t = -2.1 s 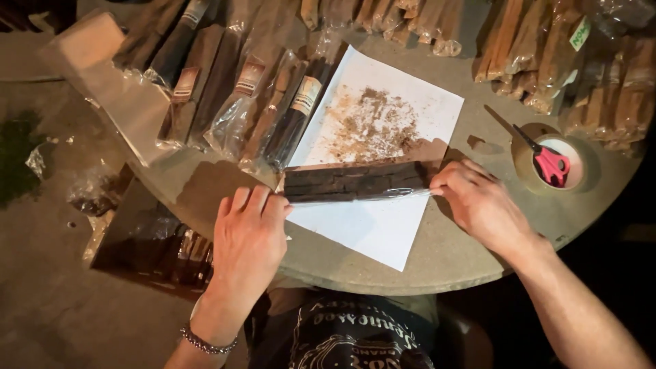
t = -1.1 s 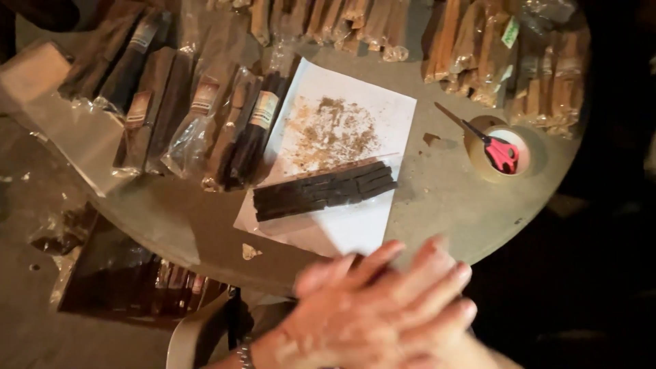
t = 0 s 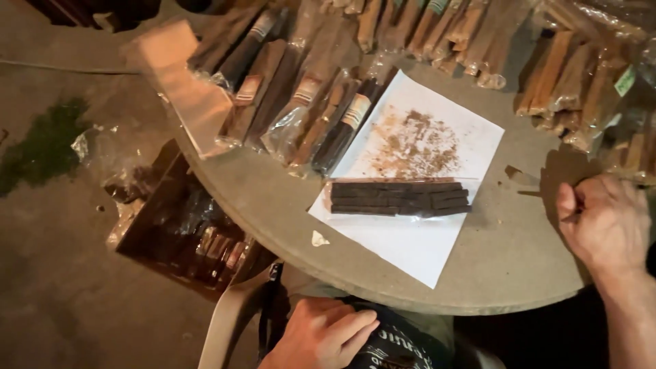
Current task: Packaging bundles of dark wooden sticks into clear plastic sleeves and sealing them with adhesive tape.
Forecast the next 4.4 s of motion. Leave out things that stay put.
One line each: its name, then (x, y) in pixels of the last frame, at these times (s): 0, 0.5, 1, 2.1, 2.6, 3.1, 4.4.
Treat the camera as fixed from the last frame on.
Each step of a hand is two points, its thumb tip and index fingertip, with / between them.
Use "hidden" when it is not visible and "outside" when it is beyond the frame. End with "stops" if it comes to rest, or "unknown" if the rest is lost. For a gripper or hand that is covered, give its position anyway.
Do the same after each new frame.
roll of clear adhesive tape: (567, 234) (528, 258) (418, 277) (447, 264) (445, 273) (410, 324) outside
pink-handled scissors: (548, 195) (507, 248) (559, 313) (478, 319) (487, 335) (438, 311) outside
left hand: (375, 319)/(369, 323) (449, 324)/(428, 238) (445, 321)/(423, 225) (440, 253)/(423, 260) (452, 274)/(445, 221) (407, 210)/(413, 225) (442, 308)/(419, 316)
right hand: (563, 185)/(584, 204) (572, 254)/(557, 275) (565, 272)/(516, 293) (436, 306)/(448, 302) (435, 316)/(442, 312) (419, 367)/(405, 353) outside

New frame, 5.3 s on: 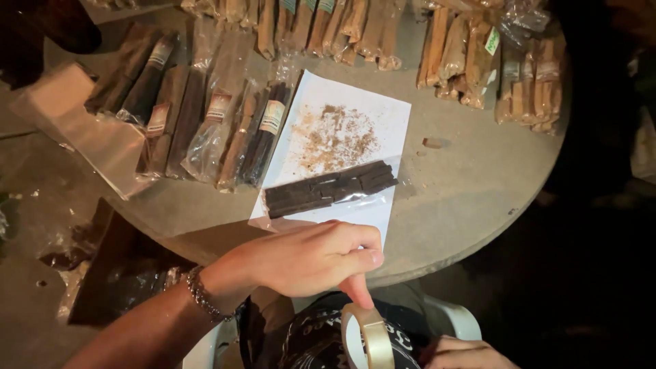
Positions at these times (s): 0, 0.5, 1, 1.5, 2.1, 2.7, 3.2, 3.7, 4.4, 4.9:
roll of clear adhesive tape: (366, 338) (358, 340) (359, 336) (366, 336) (361, 332) (363, 343) (366, 337) (366, 339) (375, 355) (366, 354)
pink-handled scissors: (454, 323) (455, 300) (416, 294) (409, 296) (487, 259) (393, 274) (395, 264) (396, 266) (415, 270) (407, 285)
left hand: (379, 260)/(354, 275) (375, 262)/(351, 277) (374, 255)/(351, 275) (382, 254)/(362, 275) (372, 253)/(344, 266) (355, 278)/(338, 297) (214, 268)/(204, 258) (222, 299)/(215, 253) (381, 339)/(377, 337) (360, 339)/(343, 347)
right hand: outside (487, 348)/(441, 298) (458, 329)/(435, 305) (451, 328)/(424, 307) (506, 323)/(444, 258) (376, 328)/(373, 264) (380, 310)/(370, 261) (378, 312)/(368, 265) (404, 314)/(383, 269) (393, 330)/(375, 280)

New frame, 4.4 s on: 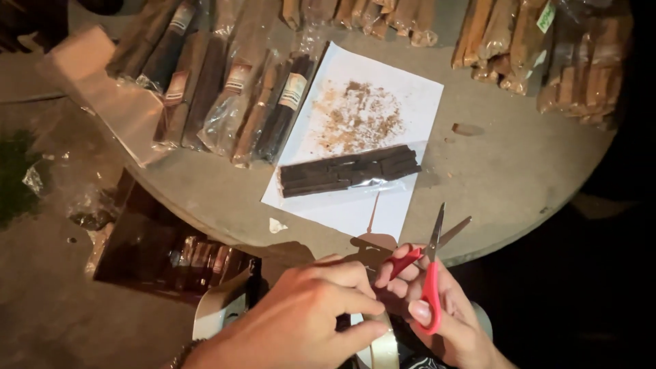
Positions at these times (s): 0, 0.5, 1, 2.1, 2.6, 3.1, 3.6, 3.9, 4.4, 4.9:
roll of clear adhesive tape: (379, 343) (369, 341) (374, 343) (375, 339) (375, 338) (375, 328) (381, 324) (389, 326) (382, 322) (377, 320)
pink-handled scissors: (429, 260) (420, 275) (424, 288) (435, 295) (432, 291) (471, 292) (474, 320) (451, 307) (464, 299) (454, 329)
left hand: (387, 329)/(383, 326) (364, 326)/(347, 331) (370, 340)/(358, 332) (349, 338)/(354, 323) (379, 332)/(367, 333) (370, 258)/(362, 276) (380, 238)/(369, 262) (395, 240)/(384, 264) (390, 238)/(376, 261) (378, 236)/(366, 256)
right hand: (414, 305)/(395, 256) (401, 320)/(386, 267) (397, 333)/(395, 272) (407, 344)/(407, 277) (404, 341)/(404, 276) (431, 335)/(427, 278) (474, 357)/(443, 309) (487, 351)/(457, 321) (484, 318)/(462, 308) (409, 306)/(381, 295)

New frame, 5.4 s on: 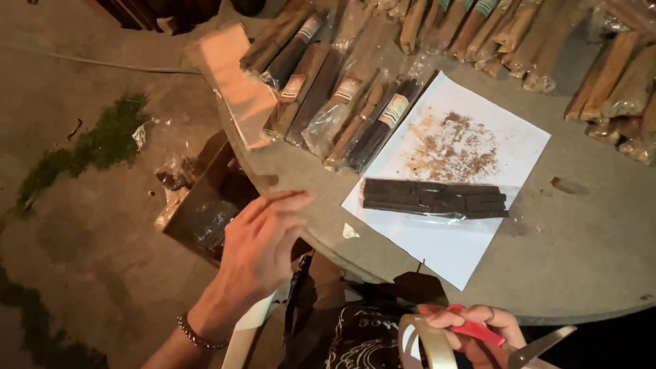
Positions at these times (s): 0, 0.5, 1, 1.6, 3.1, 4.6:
roll of clear adhesive tape: (425, 346) (421, 352) (424, 359) (437, 352) outside (409, 343)
pink-handled scissors: (502, 352) (499, 360) outside (499, 350) (489, 348) (487, 356)
left hand: (301, 223)/(307, 229) (324, 267)/(315, 242) (399, 332)/(395, 293) (448, 335)/(441, 332) (481, 294)/(463, 302) (269, 203)/(275, 204)
right hand: (492, 337)/(463, 320) (496, 352)/(447, 333) outside/(458, 340) outside/(470, 303) outside/(498, 359) (469, 341)/(437, 325)

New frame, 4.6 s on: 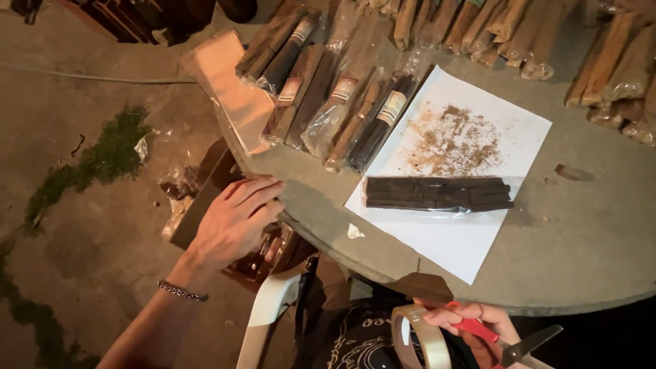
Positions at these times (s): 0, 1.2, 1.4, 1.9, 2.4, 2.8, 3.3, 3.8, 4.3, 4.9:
roll of clear adhesive tape: (419, 339) (453, 368) (453, 363) (452, 367) outside (442, 368) stops
pink-handled scissors: (499, 348) outside (509, 342) (482, 368) outside outside (469, 364) (465, 365) outside (470, 365)
left hand: (272, 207)/(278, 208) (457, 329)/(445, 335) (454, 329)/(442, 329) (465, 349)/(459, 350) (454, 354)/(433, 345) (453, 351)/(439, 339) (457, 357)/(449, 354) (443, 339)/(428, 332) (454, 348)/(449, 345) (447, 351)/(426, 359)
right hand: (480, 334)/(447, 320) outside/(497, 336) outside/(478, 301) outside/(454, 315) outside/(452, 320) outside/(451, 318) outside/(453, 312) outside/(455, 319) outside/(455, 312) outside/(456, 316)

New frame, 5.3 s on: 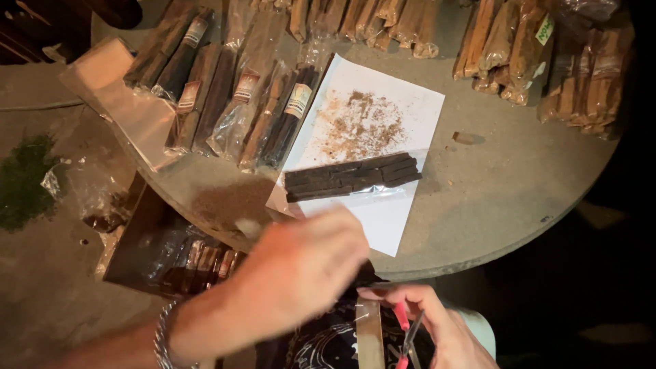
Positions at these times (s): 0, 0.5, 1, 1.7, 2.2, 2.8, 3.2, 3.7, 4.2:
pink-handled scissors: (407, 341) (414, 338) (409, 324) (446, 328) (416, 320) (420, 304) (423, 283) (430, 284) (428, 282)
left hand: (358, 260)/(355, 257) (380, 313)/(378, 314) (370, 314)/(363, 313) (382, 262)/(366, 279) (393, 266)/(371, 281) (378, 264)/(356, 281) (292, 256)/(306, 262) (294, 273)/(280, 258) (296, 259)/(289, 246)
right hand: (383, 368)/(388, 305) (392, 356)/(390, 301) (377, 351)/(393, 319) outside/(461, 341) outside/(435, 335) (386, 354)/(399, 267) (390, 333)/(396, 267) (396, 324)/(401, 269) (395, 324)/(400, 269)

